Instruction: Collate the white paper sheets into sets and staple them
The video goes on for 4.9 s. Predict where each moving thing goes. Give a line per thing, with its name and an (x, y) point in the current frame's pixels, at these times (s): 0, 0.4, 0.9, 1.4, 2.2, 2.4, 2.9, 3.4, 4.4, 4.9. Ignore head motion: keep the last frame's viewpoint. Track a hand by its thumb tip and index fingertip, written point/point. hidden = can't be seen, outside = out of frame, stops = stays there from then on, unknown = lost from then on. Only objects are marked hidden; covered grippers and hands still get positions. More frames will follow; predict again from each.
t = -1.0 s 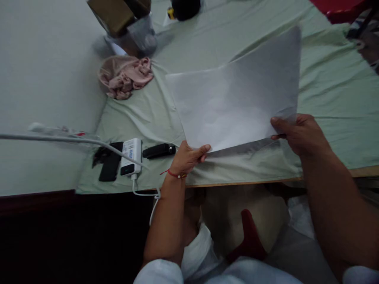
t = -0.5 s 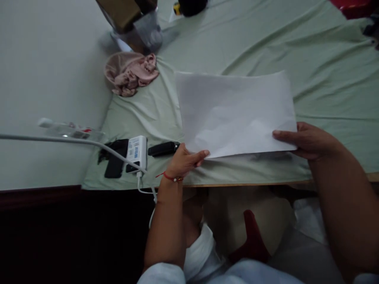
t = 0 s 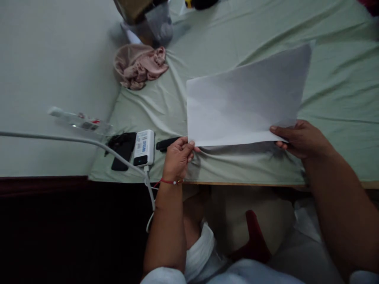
stack of white paper sheets: (244, 106) (235, 113) (228, 115) (232, 113) (261, 101) (269, 106) (289, 104) (303, 96) (287, 97) (273, 91)
black stapler: (168, 144) (168, 144) (173, 144) stops
left hand: (200, 140)/(191, 142) (167, 141)/(169, 140) (176, 142)/(178, 135) (181, 141)/(182, 135) (177, 132)/(184, 133) (213, 129)/(209, 132) (238, 131)/(220, 142) (245, 122)/(224, 142) (223, 127)/(214, 133) (215, 119)/(205, 127)
right hand: (261, 131)/(277, 132) (253, 133)/(267, 134) (245, 136)/(259, 135) (247, 135)/(261, 135) (285, 124)/(297, 123) (295, 129)/(306, 127) (316, 120)/(327, 119) (324, 115)/(343, 121) (307, 117)/(327, 122) (300, 123)/(310, 117)

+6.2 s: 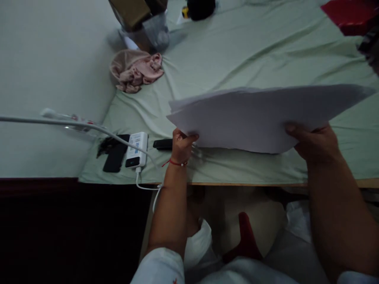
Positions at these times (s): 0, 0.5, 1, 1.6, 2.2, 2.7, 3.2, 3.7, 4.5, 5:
stack of white paper sheets: (252, 118) (253, 126) (254, 134) (248, 108) (257, 103) (239, 109) (232, 111) (243, 108) (236, 109) (226, 119)
left hand: (200, 132)/(191, 129) (210, 137)/(198, 136) (209, 140)/(210, 138) (208, 131)/(202, 140) (221, 141)/(211, 147) (216, 146)/(204, 146) (209, 149)/(198, 147) (203, 138)/(194, 146) (162, 133)/(161, 136) (169, 142)/(173, 137)
right hand: (277, 129)/(296, 119) (268, 131)/(282, 122) (266, 132)/(275, 130) (265, 127)/(277, 136) (283, 117)/(291, 129) (272, 119)/(287, 136) (268, 135)/(274, 137) (260, 137)/(273, 135) (249, 134)/(266, 137) (241, 139)/(256, 140)

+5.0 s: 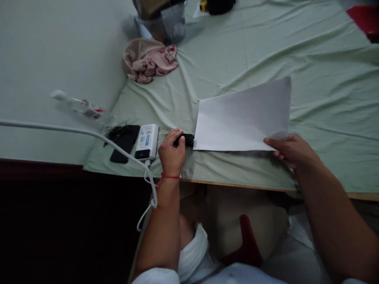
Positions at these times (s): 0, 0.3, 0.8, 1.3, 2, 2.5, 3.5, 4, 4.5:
stack of white paper sheets: (243, 118) (243, 119) (240, 121) (261, 116) (278, 122) (287, 117) (276, 122) (274, 120) (271, 123)
left hand: (180, 137)/(184, 132) (184, 137)/(187, 132) (188, 139)/(190, 134) (191, 130)/(194, 131) (237, 132)/(224, 140) (233, 128)/(218, 142) (230, 128)/(217, 141) (222, 130)/(205, 127) (219, 129)/(205, 124)
right hand: (256, 140)/(273, 143) (255, 141)/(268, 144) (255, 137)/(265, 142) (285, 134)/(296, 137) (303, 134)/(310, 135) (310, 132)/(322, 136) (305, 135)/(315, 134) (305, 132)/(315, 133) (302, 135)/(307, 133)

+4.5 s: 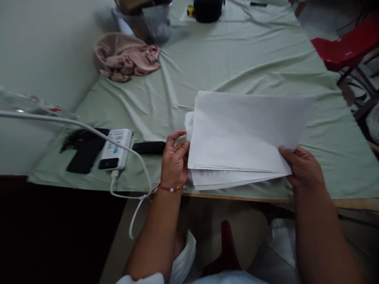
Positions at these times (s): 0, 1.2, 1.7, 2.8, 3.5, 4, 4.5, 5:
stack of white paper sheets: (246, 136) (244, 140) (250, 135) (243, 139) (242, 141) (238, 146) (236, 148) (242, 129)
left hand: (196, 140)/(183, 133) (205, 144)/(189, 147) (199, 139)/(187, 147) (205, 145)/(191, 147) (202, 143)/(187, 147) (198, 154)/(179, 135) (202, 143)/(192, 142) (202, 138)/(191, 128)
right hand: (273, 148)/(278, 145) (272, 147)/(277, 142) (280, 144)/(285, 143) (273, 144)/(278, 143) (270, 146)/(277, 142) (268, 144)/(274, 144) (266, 148)/(274, 146) (274, 147)/(284, 139)

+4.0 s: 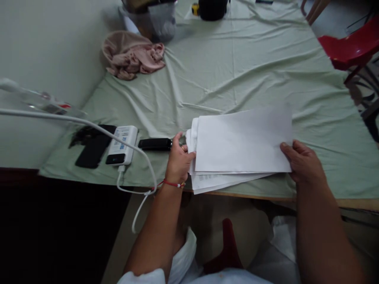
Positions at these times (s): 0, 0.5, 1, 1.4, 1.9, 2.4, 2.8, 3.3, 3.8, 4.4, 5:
stack of white paper sheets: (242, 144) (240, 145) (247, 127) (254, 121) (251, 132) (257, 137) (251, 141) (248, 128) (247, 134) (251, 114) (260, 104)
left hand: (201, 151)/(183, 132) (207, 141)/(196, 140) (207, 135)/(196, 125) (199, 130)/(192, 120) (203, 137)/(196, 131) (209, 144)/(204, 140) (210, 149)/(205, 144) (208, 132)/(205, 127) (208, 140)/(202, 141) (205, 129)/(206, 129) (221, 145)/(202, 147)
right hand: (273, 142)/(278, 143) (270, 146)/(279, 144) (279, 145)/(288, 138) (277, 144)/(294, 136) (267, 142)/(280, 131) (265, 146)/(280, 136) (260, 149)/(274, 141) (263, 144)/(271, 141) (260, 148)/(274, 139) (276, 137)/(285, 140) (288, 138)/(299, 139)

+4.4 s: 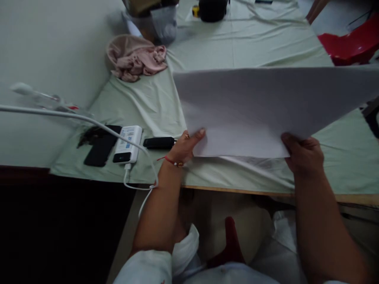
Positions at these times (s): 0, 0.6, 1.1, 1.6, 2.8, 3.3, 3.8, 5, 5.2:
stack of white paper sheets: (252, 112) (260, 103) (259, 113) (254, 133) (250, 125) (248, 133) (251, 117) (247, 120) (246, 118)
left hand: (207, 128)/(208, 128) (223, 142)/(205, 146) (213, 144)/(207, 137) (206, 142)/(201, 137) (210, 127)/(210, 133) (214, 128)/(205, 139) (209, 132)/(206, 132) (210, 127)/(206, 130) (208, 128)/(204, 128)
right hand: (276, 134)/(286, 137) (288, 135)/(299, 136) (276, 143)/(291, 136) (274, 146)/(284, 131) (273, 144)/(281, 130) (271, 135)/(274, 137) (270, 142)/(281, 135) (263, 141)/(268, 135) (264, 139)/(271, 132)

